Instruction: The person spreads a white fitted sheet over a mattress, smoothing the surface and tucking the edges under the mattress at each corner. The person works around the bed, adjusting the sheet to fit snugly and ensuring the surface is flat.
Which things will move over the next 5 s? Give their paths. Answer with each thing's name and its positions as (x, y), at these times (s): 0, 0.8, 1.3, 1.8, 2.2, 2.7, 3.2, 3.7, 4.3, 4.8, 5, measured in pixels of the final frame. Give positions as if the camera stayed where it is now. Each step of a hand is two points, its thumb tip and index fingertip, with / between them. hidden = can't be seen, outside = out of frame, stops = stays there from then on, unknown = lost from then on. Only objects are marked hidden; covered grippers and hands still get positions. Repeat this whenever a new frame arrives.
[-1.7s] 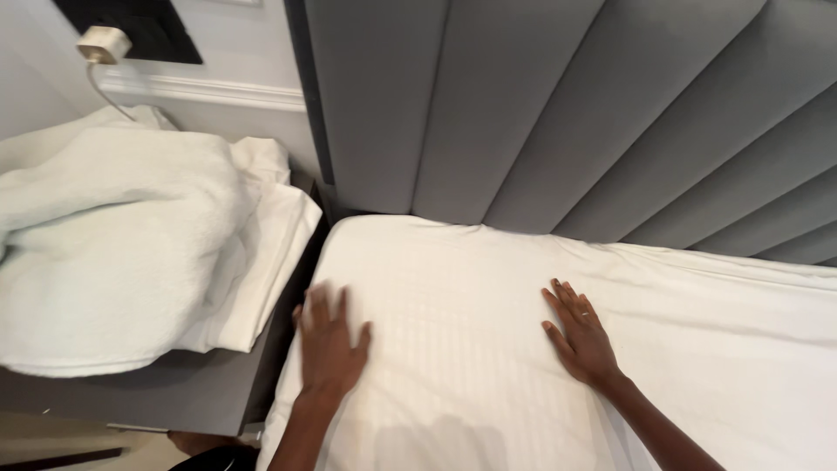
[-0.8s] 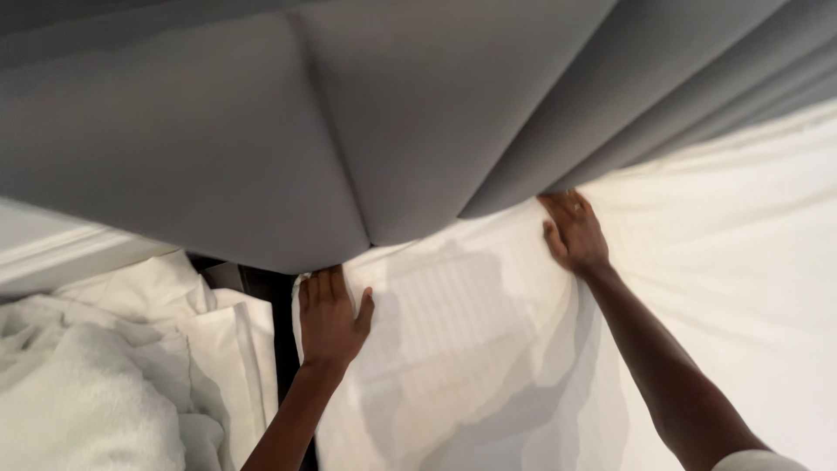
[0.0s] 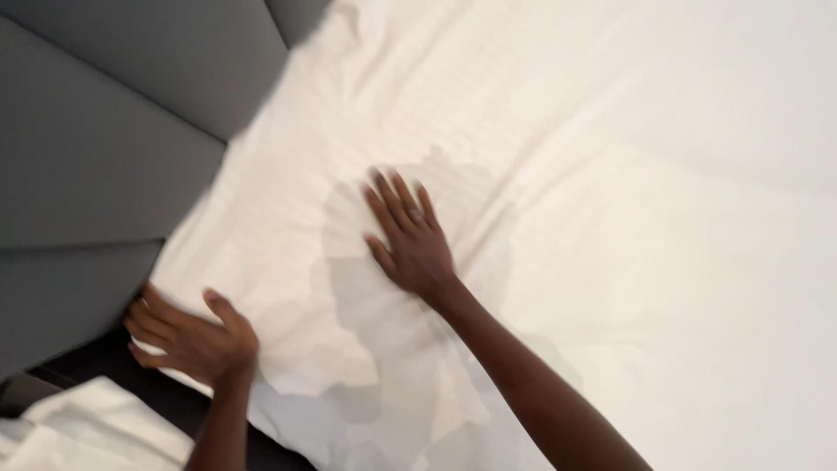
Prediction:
white striped bed sheet: (536, 222) (609, 313) (640, 338) (638, 335) (627, 341) (660, 399) (727, 425) outside outside outside outside
left hand: (211, 282)/(144, 285) (486, 410)/(463, 371) (525, 462)/(496, 414) outside outside outside outside outside outside outside outside
right hand: (372, 236)/(376, 190) (524, 401)/(542, 365) (568, 446)/(590, 401) outside/(746, 466) outside/(757, 463) outside/(752, 459) outside outside outside outside outside

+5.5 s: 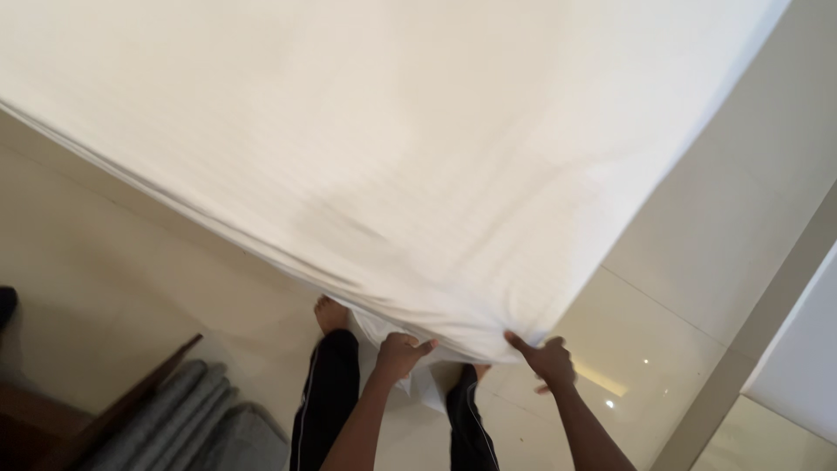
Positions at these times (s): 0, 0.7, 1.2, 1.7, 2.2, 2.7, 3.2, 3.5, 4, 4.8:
white striped bed sheet: (392, 131) (447, 183) (467, 211) (443, 195) (405, 137) (318, 49) outside outside outside outside
left hand: (437, 346)/(415, 362) (483, 377)/(477, 374) (516, 349)/(518, 355) (466, 347)/(464, 347) (284, 219)/(202, 183) (249, 195)/(177, 121) (256, 191)/(191, 131) (246, 185)/(205, 138) outside outside
right hand: (508, 342)/(539, 357) (536, 357)/(536, 369) (558, 302)/(556, 313) (555, 292)/(574, 277) (435, 307)/(459, 242) (446, 292)/(473, 228) (391, 204)/(410, 154) outside (110, 8)/outside outside

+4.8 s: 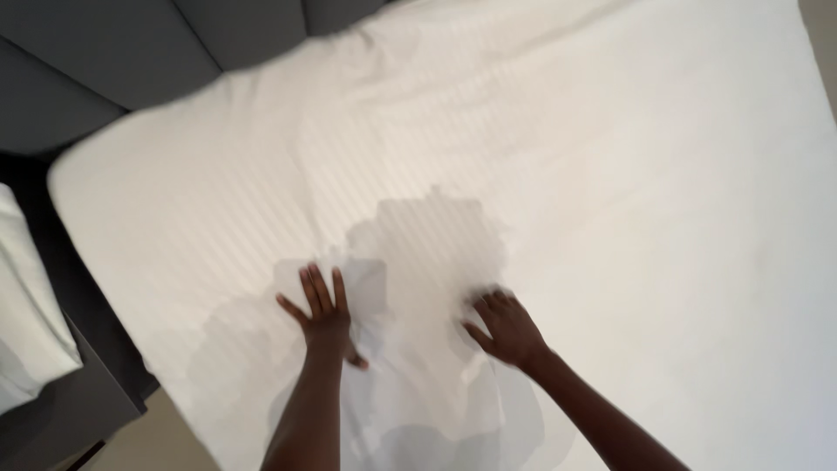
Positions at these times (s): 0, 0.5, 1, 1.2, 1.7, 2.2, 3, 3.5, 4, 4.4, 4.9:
white striped bed sheet: (484, 242) (448, 185) (437, 169) (422, 174) (417, 186) (406, 166) (396, 158) (385, 157) (388, 156) (409, 130) (314, 95)
left hand: (365, 369)/(331, 271) (379, 374)/(344, 281) (378, 331)/(344, 281) (331, 229)/(320, 181) (295, 145)/(279, 100) (292, 161)/(283, 118) (263, 148)/(245, 110) (250, 159)/(220, 118) (241, 154)/(208, 112) (240, 142)/(215, 112) (134, 44)/(120, 19)
right hand: (468, 326)/(474, 305) (408, 105)/(413, 55) (399, 92)/(399, 44) (397, 93)/(395, 49) (382, 153)/(359, 119) (381, 79)/(366, 62) (375, 87)/(360, 73) (356, 80)/(353, 57) (351, 84)/(347, 50) (366, 83)/(356, 41) outside

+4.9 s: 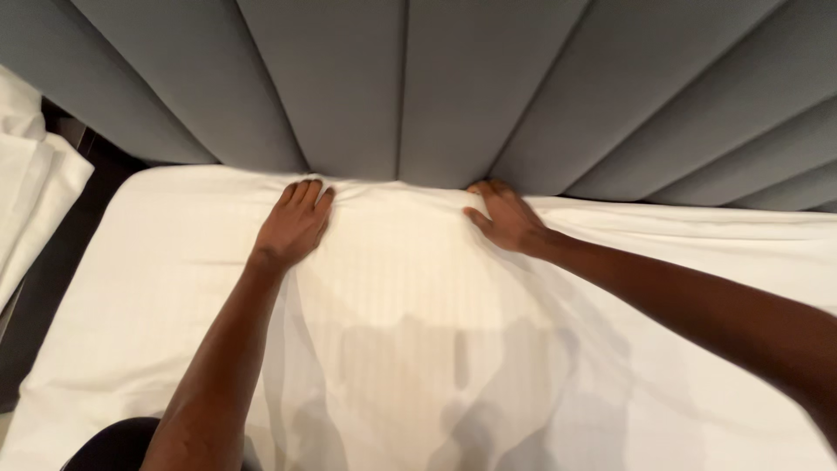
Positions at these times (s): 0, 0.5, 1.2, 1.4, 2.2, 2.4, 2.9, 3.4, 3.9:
white striped bed sheet: (418, 327) (416, 308) (396, 306) (389, 297) (395, 290) (392, 291) (397, 328) (385, 318) (377, 319)
left hand: (320, 215)/(325, 195) (300, 224)/(305, 202) (342, 217)/(330, 182) (341, 211)/(331, 179) (343, 205)/(323, 166) (346, 202)/(326, 164) (347, 197)/(328, 201) (349, 192)/(327, 197) (316, 211)/(315, 202)
right hand: (467, 209)/(475, 192) (467, 203)/(477, 191) (459, 168)/(483, 162) (469, 163)/(495, 158) (512, 154)/(537, 150) (533, 128)/(532, 119) (400, 302)/(374, 271) (350, 244)/(365, 207) (350, 203)/(393, 227)

